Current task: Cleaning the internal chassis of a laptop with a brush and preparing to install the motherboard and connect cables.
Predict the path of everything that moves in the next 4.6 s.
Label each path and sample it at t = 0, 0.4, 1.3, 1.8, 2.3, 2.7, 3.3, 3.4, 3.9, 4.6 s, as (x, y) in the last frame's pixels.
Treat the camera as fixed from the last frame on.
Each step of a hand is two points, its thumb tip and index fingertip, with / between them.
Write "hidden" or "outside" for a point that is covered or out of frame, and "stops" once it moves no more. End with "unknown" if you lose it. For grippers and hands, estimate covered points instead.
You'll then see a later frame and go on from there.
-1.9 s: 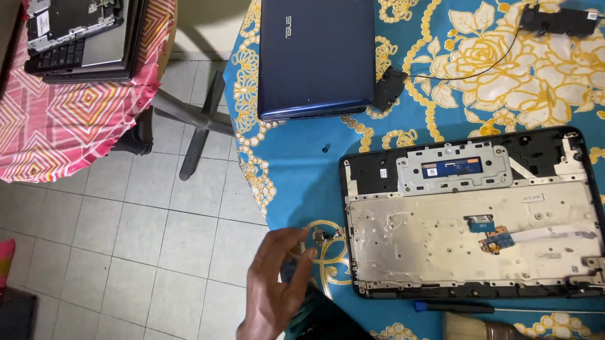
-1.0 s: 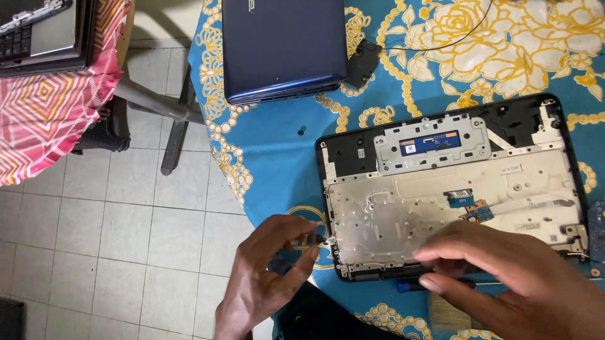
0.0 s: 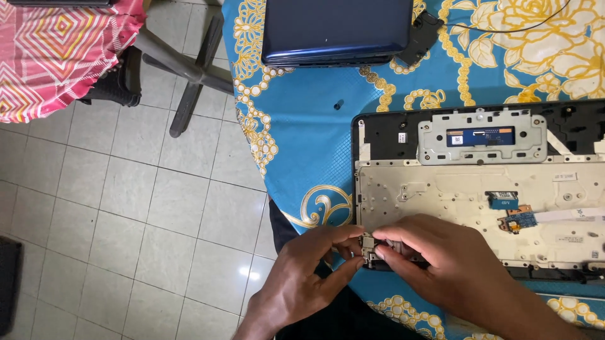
left hand: (359, 264)/(362, 230) (328, 255)/(324, 232) (351, 248)/(353, 238) (353, 250)/(353, 241) (352, 251)/(352, 245) (350, 255)/(345, 241) (326, 234)/(322, 219) (326, 232)/(325, 220) (316, 238)/(318, 228) (370, 276)/(372, 268)
right hand: (383, 252)/(374, 236) (376, 251)/(371, 235) (372, 251)/(366, 239) (371, 250)/(366, 243) (371, 250)/(367, 242) (367, 250)/(365, 246) (462, 271)/(449, 233) (567, 287)/(560, 251) outside (516, 315)/(515, 297)

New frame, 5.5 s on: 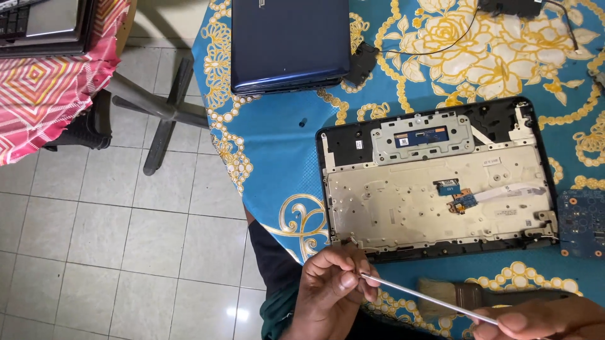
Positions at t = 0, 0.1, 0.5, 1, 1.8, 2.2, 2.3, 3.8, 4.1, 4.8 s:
black screwdriver with blue cap: (468, 313) (468, 312) (466, 317) (464, 312) (426, 259) (411, 249) (406, 246) (333, 303) (340, 300) (352, 295)
left hand: (353, 275)/(352, 269) (353, 276)/(352, 270) (347, 278)/(345, 272) (347, 284)/(341, 273) (325, 258)/(319, 241) (327, 254)/(322, 243) (327, 253)/(322, 242) outside/(332, 267) (328, 317)/(364, 281) (326, 304)/(356, 279)
right hand: outside/(504, 309) outside/(527, 317) outside/(511, 321) (533, 336)/(493, 307) (409, 257)/(401, 250) (395, 250)/(383, 242) (392, 248)/(381, 242) unknown

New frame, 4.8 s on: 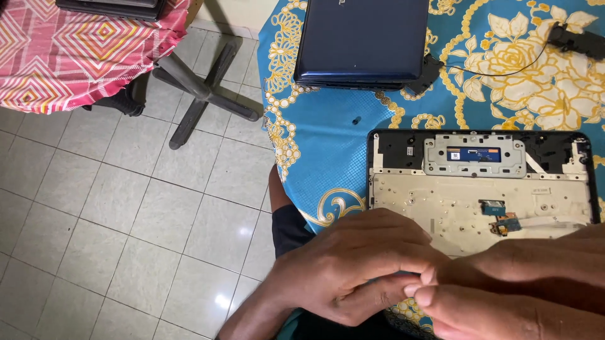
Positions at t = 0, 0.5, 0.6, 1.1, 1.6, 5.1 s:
black screwdriver with blue cap: (460, 271) (465, 271) (466, 261) (446, 266) hidden (443, 257)
left hand: (415, 282)/(441, 267) (436, 278)/(414, 247) (437, 264)/(421, 251) (448, 301)/(466, 254) (446, 286)/(450, 256) (340, 209)/(340, 195)
right hand: (567, 300)/(556, 270) (416, 245)/(490, 280) (411, 239)/(507, 280) (462, 288)/(451, 236) (414, 274)/(524, 289) (411, 279)/(487, 263)

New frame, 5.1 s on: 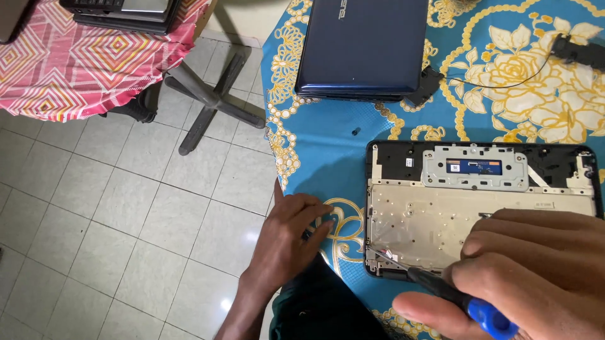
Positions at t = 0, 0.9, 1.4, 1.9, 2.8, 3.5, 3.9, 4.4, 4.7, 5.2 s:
black screwdriver with blue cap: (421, 277) (483, 295) (483, 296) (476, 296) (458, 296) (456, 291) (424, 295) (416, 303) (402, 293) (405, 306)
left hand: (332, 222)/(332, 207) (325, 231)/(333, 227) (314, 229)/(321, 225) (322, 231)/(325, 204) (368, 279)/(366, 248) (367, 278)/(365, 248) (368, 278)/(367, 247) (390, 325)/(431, 280) (400, 308)/(429, 273) (399, 333)/(430, 286)
right hand: (388, 297)/(463, 284) (534, 331)/(544, 322) (548, 334)/(533, 320) unknown

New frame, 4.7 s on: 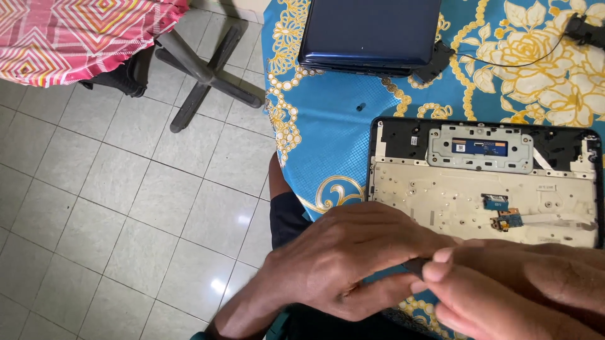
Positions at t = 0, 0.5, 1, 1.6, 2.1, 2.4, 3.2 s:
black screwdriver with blue cap: (418, 267) (423, 280) (429, 295) (444, 278) (424, 279) (411, 280) (419, 277)
left hand: (416, 282)/(447, 249) (421, 306)/(451, 260) (396, 310)/(423, 272) (438, 325)/(436, 256) (412, 301)/(433, 274) (419, 301)/(436, 268) (418, 318)/(432, 256)

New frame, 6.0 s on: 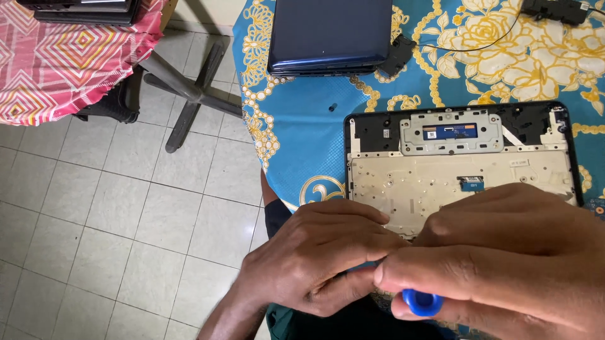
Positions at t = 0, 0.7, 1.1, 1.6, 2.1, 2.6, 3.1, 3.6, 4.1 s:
black screwdriver with blue cap: (408, 291) (334, 234) (307, 202) (331, 213) (327, 211) (592, 190) outside outside outside
left hand: (384, 276)/(396, 249) (334, 251)/(364, 223) (314, 212)/(320, 204) (344, 216)/(334, 206) (345, 216)/(353, 203) (353, 167)/(350, 146) (304, 156)/(302, 151) (305, 149)/(304, 145) (319, 110)/(319, 105)

